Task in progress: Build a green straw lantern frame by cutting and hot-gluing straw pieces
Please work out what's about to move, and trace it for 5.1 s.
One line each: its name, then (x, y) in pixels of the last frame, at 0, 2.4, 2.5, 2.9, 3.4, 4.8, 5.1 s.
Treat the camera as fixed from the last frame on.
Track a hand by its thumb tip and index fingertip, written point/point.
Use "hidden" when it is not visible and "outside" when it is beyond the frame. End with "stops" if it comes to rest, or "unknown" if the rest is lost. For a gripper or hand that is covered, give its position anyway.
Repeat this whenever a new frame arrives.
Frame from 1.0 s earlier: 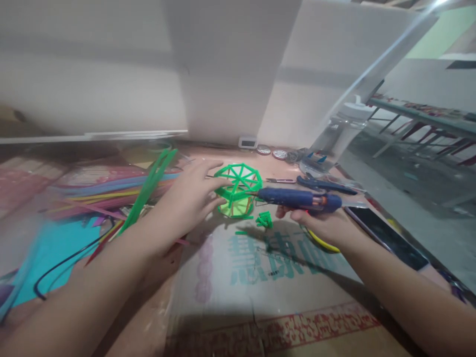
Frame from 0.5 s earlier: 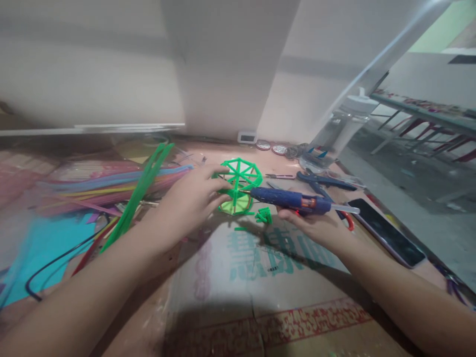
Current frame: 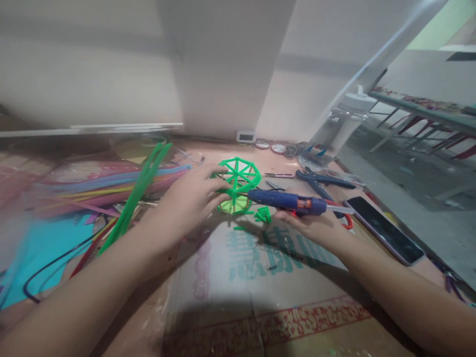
blue hot glue gun: (290, 202) (289, 205) (290, 204) (291, 202) (291, 202) (296, 143) (265, 153)
right hand: (270, 210)/(283, 211) (267, 215)/(276, 214) (268, 214)/(276, 212) (275, 212)/(282, 210) (275, 212)/(282, 209) (284, 156)/(285, 157) (255, 165)/(259, 162)

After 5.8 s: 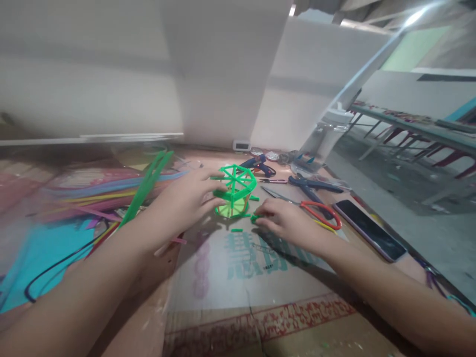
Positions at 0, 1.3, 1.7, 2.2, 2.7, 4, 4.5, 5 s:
short green straw piece: (254, 218) (250, 198) (240, 200) (237, 199) stops
left hand: (224, 199)/(228, 193) (222, 188)/(223, 192) (225, 192)/(227, 193) (227, 193)/(226, 195) (227, 193)/(227, 195) (227, 192)/(231, 188) (228, 194)/(239, 190) (229, 194)/(241, 193)
right hand: (257, 216)/(255, 216) (243, 201)/(248, 214) (238, 200)/(244, 213) (236, 202)/(242, 213) (233, 205)/(240, 214) (232, 205)/(240, 213) (238, 203)/(246, 210) (235, 214)/(235, 211)

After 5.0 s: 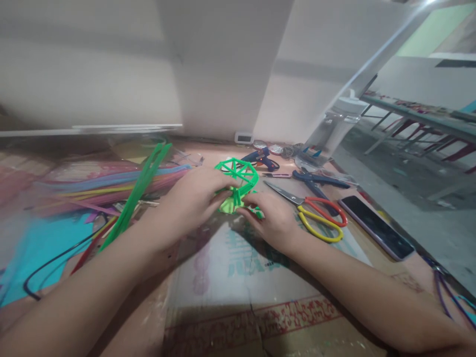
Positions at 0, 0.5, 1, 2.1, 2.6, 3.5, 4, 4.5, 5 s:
left hand: (231, 190)/(243, 188) (235, 191)/(243, 191) (235, 192)/(240, 192) (233, 192)/(236, 196) (231, 189)/(237, 191) (222, 174)/(220, 181) (229, 184)/(228, 189) (225, 190)/(228, 192) (227, 196)/(233, 195)
right hand: (236, 211)/(237, 207) (238, 209)/(239, 203) (240, 207)/(240, 204) (234, 202)/(241, 211) (233, 201)/(241, 211) (254, 190)/(253, 192) (248, 196)/(243, 197) (255, 187)/(248, 184) (238, 193)/(237, 194)

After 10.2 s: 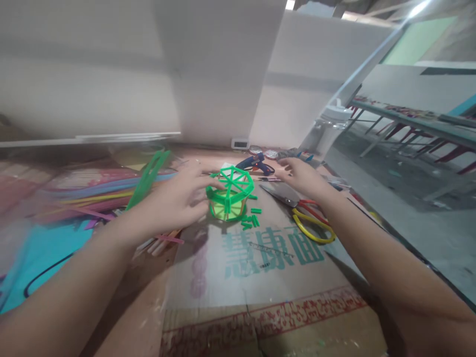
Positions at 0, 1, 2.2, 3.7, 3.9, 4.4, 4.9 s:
blue hot glue gun: (252, 162) (295, 157) (275, 204) stops
left hand: (209, 200)/(224, 193) (219, 202)/(220, 202) stops
right hand: (275, 174)/(275, 166) (277, 172)/(275, 173) (259, 220)/(268, 212) (259, 215)/(275, 213) stops

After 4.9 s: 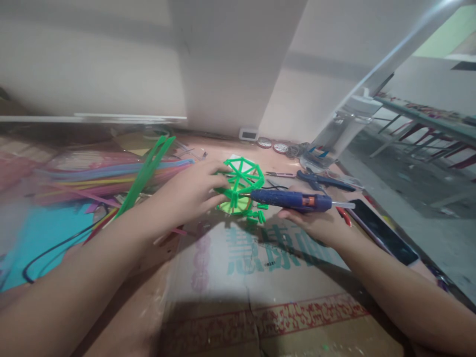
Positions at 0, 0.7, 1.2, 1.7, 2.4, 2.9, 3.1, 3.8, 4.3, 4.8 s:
blue hot glue gun: (295, 200) (294, 203) (295, 202) (294, 206) (266, 165) (259, 154) (257, 151) (264, 156) stops
green straw lantern frame: (240, 185) (240, 186) (240, 186) (240, 186) (241, 188) (242, 189) (243, 188) (241, 191) (240, 193) (239, 195)
short green straw piece: hidden hidden hidden hidden hidden hidden hidden (262, 209) (263, 208) (273, 201)
right hand: (269, 211)/(288, 211) (264, 214)/(273, 209) (266, 213)/(274, 205) (268, 217)/(284, 214) unknown

